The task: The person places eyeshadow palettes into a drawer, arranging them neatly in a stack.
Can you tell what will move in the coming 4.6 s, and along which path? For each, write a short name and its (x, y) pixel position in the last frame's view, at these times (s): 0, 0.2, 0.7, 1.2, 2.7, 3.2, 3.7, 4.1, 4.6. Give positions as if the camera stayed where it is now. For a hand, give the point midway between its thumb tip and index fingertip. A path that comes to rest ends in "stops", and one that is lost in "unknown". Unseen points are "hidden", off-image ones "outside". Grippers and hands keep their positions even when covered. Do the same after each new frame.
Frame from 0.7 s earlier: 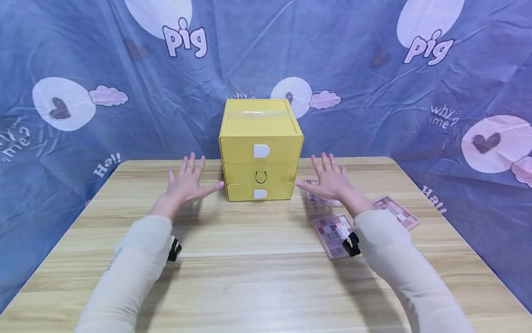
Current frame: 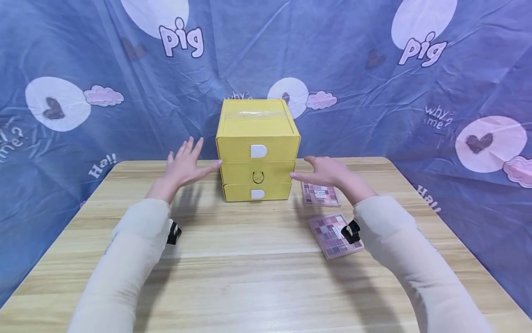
yellow drawer with white tab: (258, 149) (258, 149) (258, 149) (258, 149) (259, 151) (260, 155) (261, 159) (261, 164) (261, 168)
left hand: (213, 149) (215, 141) (218, 125) (222, 119) stops
right hand: (305, 165) (299, 165) (284, 166) (268, 162) (264, 160) (267, 168) (268, 177) (267, 186) (267, 192)

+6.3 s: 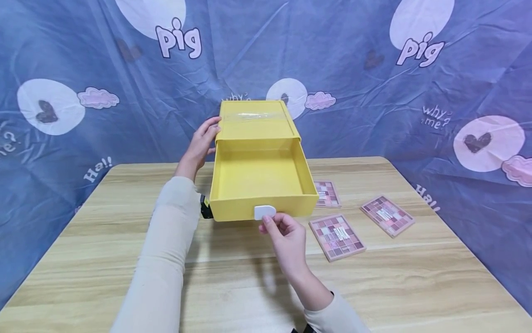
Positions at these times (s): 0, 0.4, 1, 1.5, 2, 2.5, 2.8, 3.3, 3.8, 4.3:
pink eyeshadow palette: (337, 237) (337, 237) (337, 237) (337, 237) (337, 237) (335, 237) (334, 237) (335, 236) (338, 227) (344, 215)
right hand: (269, 222) (271, 224) (271, 231) (295, 226) (326, 225) (338, 232) (339, 234) (341, 234) (341, 230) (349, 214)

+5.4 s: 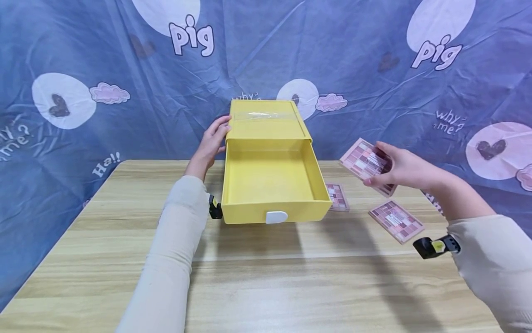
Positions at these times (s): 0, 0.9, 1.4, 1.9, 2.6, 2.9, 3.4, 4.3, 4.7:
pink eyeshadow palette: (369, 166) (313, 150) (281, 162) (264, 175) (256, 187) stops
right hand: (377, 162) (318, 146) (284, 159) (266, 178) (258, 192) (257, 194) (253, 193) (264, 159) (300, 129)

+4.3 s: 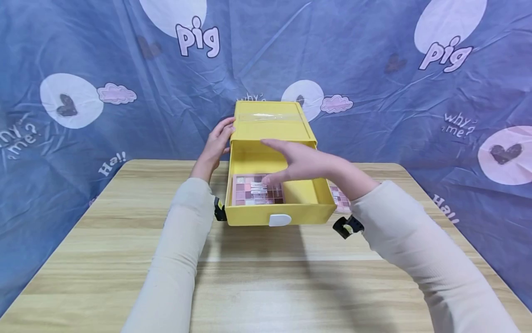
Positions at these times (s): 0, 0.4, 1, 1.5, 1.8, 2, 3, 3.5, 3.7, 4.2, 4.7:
right hand: (267, 159) (305, 129) (344, 139) (346, 174) (348, 185) (350, 198) (347, 206) stops

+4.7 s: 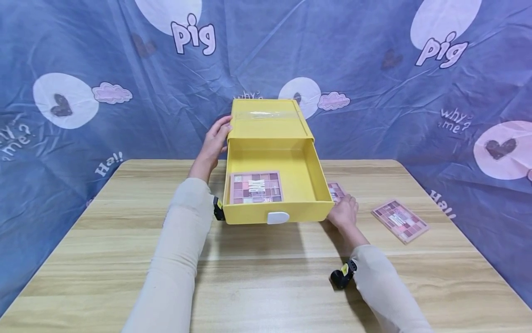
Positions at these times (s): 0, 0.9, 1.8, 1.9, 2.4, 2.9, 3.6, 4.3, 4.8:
pink eyeshadow palette: (332, 195) (337, 179) (349, 151) (350, 147) (349, 133) (339, 124) (309, 128) (283, 143) (269, 155)
right hand: (345, 202) (349, 185) (364, 158) (364, 155) (365, 140) (354, 129) (328, 131) (304, 145) (293, 157)

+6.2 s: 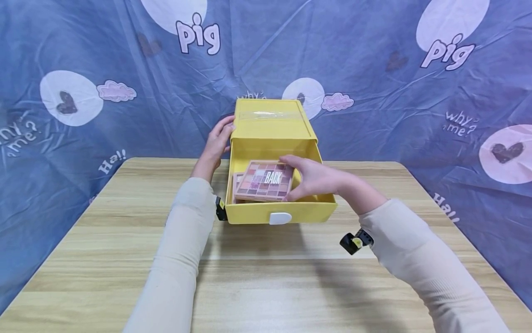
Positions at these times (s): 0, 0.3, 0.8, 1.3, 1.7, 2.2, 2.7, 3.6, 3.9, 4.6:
right hand: (287, 179) (286, 181) (280, 185) (278, 184) (280, 183) (285, 173) (307, 147) (360, 161) (376, 174) (405, 202)

